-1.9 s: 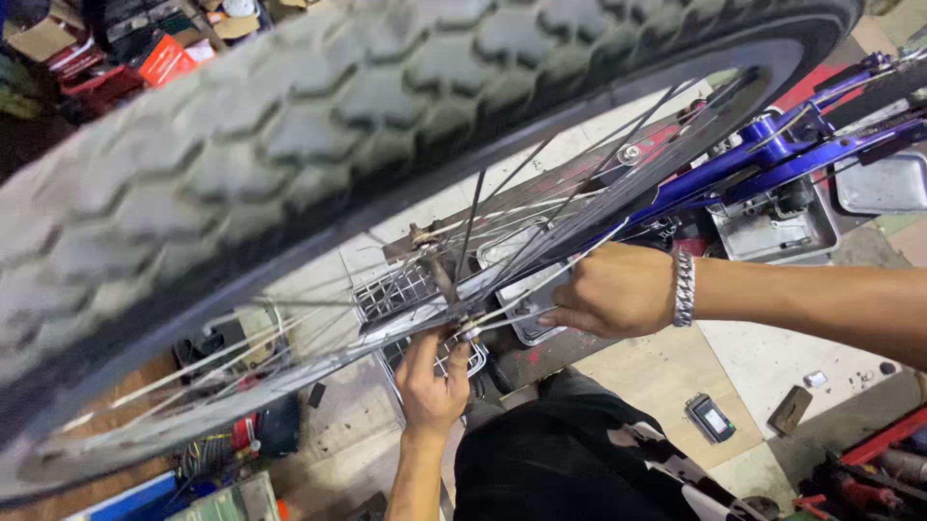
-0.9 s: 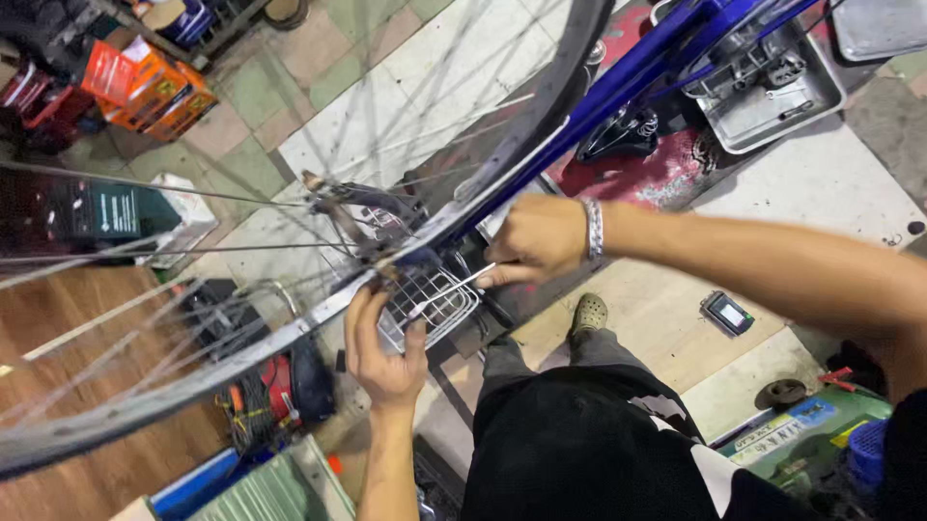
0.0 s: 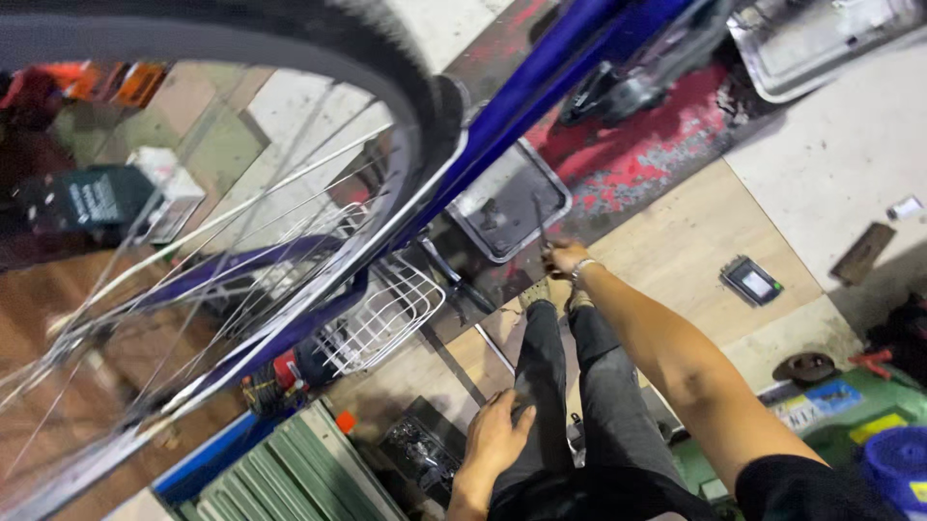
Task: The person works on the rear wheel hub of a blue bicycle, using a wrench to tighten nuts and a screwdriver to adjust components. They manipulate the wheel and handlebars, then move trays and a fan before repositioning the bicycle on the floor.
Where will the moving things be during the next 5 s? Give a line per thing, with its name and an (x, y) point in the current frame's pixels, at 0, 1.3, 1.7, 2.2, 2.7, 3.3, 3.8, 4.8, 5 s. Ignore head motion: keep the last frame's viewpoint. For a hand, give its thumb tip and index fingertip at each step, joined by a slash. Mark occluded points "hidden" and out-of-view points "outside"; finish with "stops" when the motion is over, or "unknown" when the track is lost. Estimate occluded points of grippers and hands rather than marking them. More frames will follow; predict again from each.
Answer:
silver combination wrench: (540, 226) (513, 182) (513, 182) (513, 182) (513, 182) outside outside outside outside
wide shallow metal tray: (507, 200) (507, 200) (494, 188) (558, 206) (792, 183) outside outside outside outside
left hand: (533, 408)/(518, 396) (606, 238)/(609, 248) (540, 210)/(562, 207) (568, 266)/(567, 260) (727, 235)/(718, 230) outside outside outside outside
right hand: (541, 248)/(540, 249) (708, 271)/(699, 277) (684, 287)/(677, 294) (680, 294)/(674, 299) (829, 254)/(812, 260) outside outside outside outside

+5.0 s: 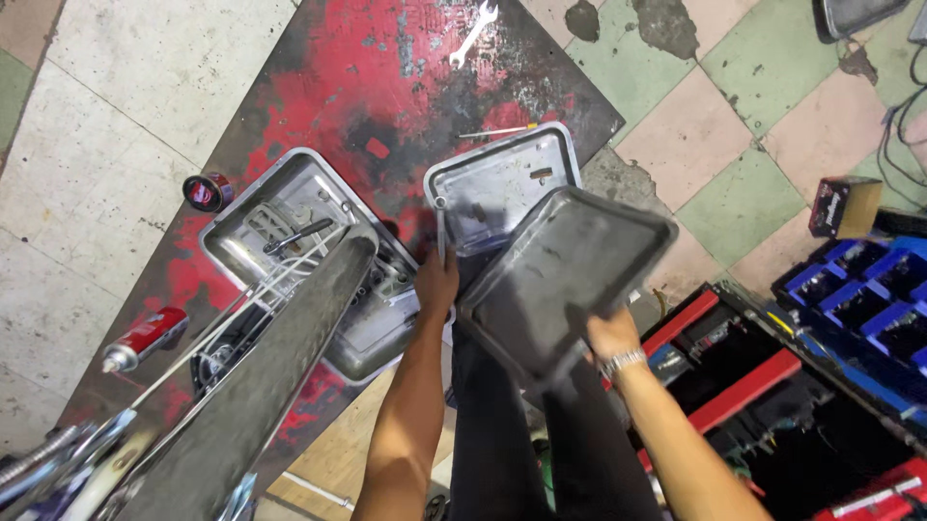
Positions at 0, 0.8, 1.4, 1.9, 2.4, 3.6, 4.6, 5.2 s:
silver combination wrench: (440, 233) (435, 222) (481, 285) (516, 148) hidden (544, 306) stops
wide shallow metal tray: (568, 285) (616, 284) (558, 216) (556, 233) (542, 183) (510, 198) stops
small shiny metal tray: (500, 184) (515, 198) (552, 224) (524, 198) stops
deep steel tool tray: (319, 263) (319, 263) (319, 263) (319, 263) (319, 263) (352, 283) (504, 366) (542, 317)
yellow-handled screwdriver: (501, 130) (501, 130) (501, 130) (519, 132) hidden hidden (520, 306) (520, 306)
left hand: (452, 253)/(444, 255) (455, 236)/(444, 232) (496, 288)/(493, 296) (490, 156)/(492, 152) unknown
right hand: (589, 316)/(589, 330) (625, 338)/(623, 335) (566, 274)/(580, 290) (563, 282)/(567, 286) (545, 239)/(550, 252) (458, 321)/(455, 304) (504, 446)/(509, 439) (507, 363)/(510, 360)

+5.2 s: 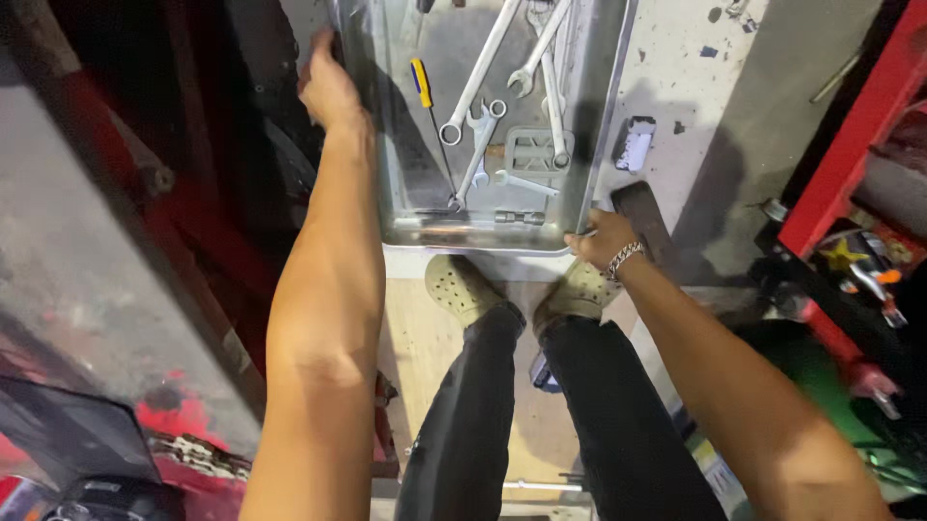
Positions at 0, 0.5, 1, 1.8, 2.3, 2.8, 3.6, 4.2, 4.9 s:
clear plastic bottle: (388, 36) outside outside hidden hidden hidden hidden hidden hidden
left hand: (323, 30)/(335, 37) (421, 49)/(342, 29) outside unknown
right hand: (569, 239)/(577, 228) (571, 284)/(574, 272) outside unknown

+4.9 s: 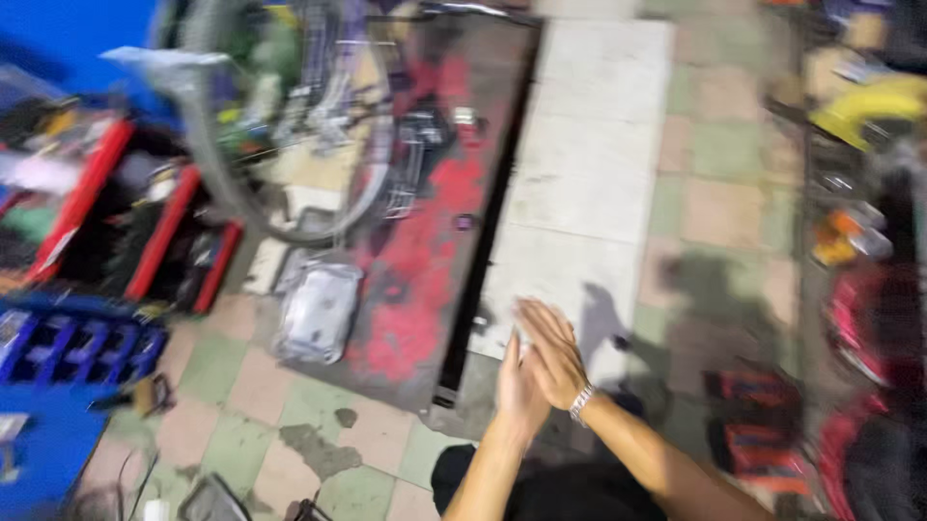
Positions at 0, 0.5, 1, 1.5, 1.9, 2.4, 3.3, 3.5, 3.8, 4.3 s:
left hand: (510, 337)/(550, 320) (291, 508)/(298, 502) (160, 451)/(167, 444) (82, 397)/(90, 393) (77, 323)/(85, 323) (74, 301)/(80, 302) (151, 186)/(154, 189) (174, 150)/(178, 153) (226, 57)/(229, 63) (259, 100)/(254, 103)
right hand: (527, 346)/(520, 307) (422, 453)/(426, 443) (313, 418)/(323, 411) (187, 375)/(202, 369) (104, 339)/(125, 334) (99, 304)/(122, 298) (170, 208)/(188, 209) (200, 156)/(215, 160) (236, 121)/(248, 131) (227, 121)/(234, 127)

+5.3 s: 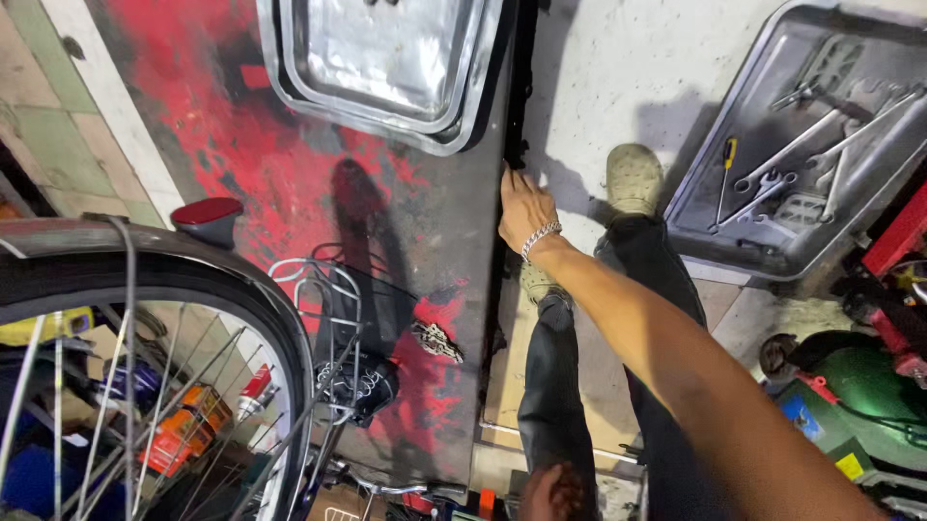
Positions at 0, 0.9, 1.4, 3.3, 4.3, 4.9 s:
left hand: (558, 466)/(570, 468) (543, 483)/(557, 474) outside outside (531, 220)/(509, 178) (544, 412)/(531, 395)
right hand: (505, 225)/(507, 168) (595, 469)/(607, 444) outside unknown

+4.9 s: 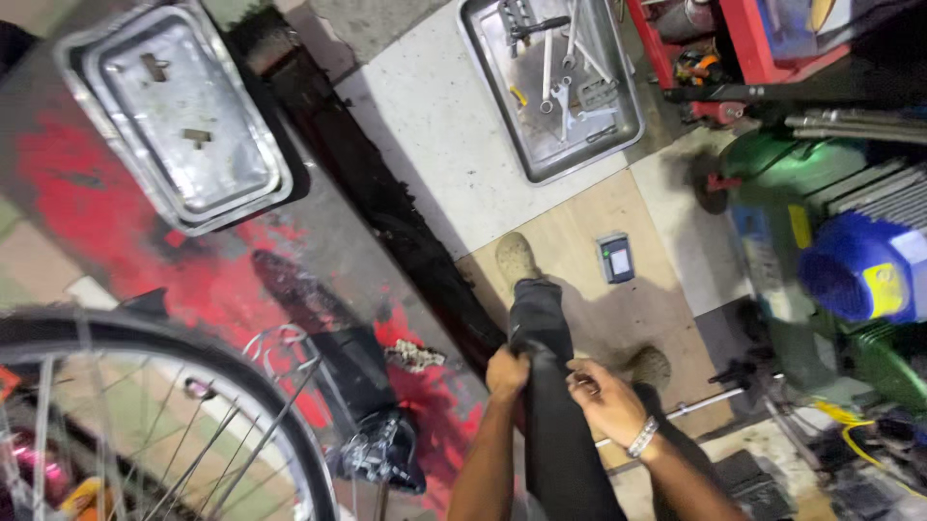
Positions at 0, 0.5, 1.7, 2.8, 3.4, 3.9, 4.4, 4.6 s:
left hand: (524, 351)/(511, 349) (846, 399)/(833, 381) outside outside stops
right hand: (574, 386)/(571, 366) (852, 474)/(850, 455) outside outside outside outside outside outside

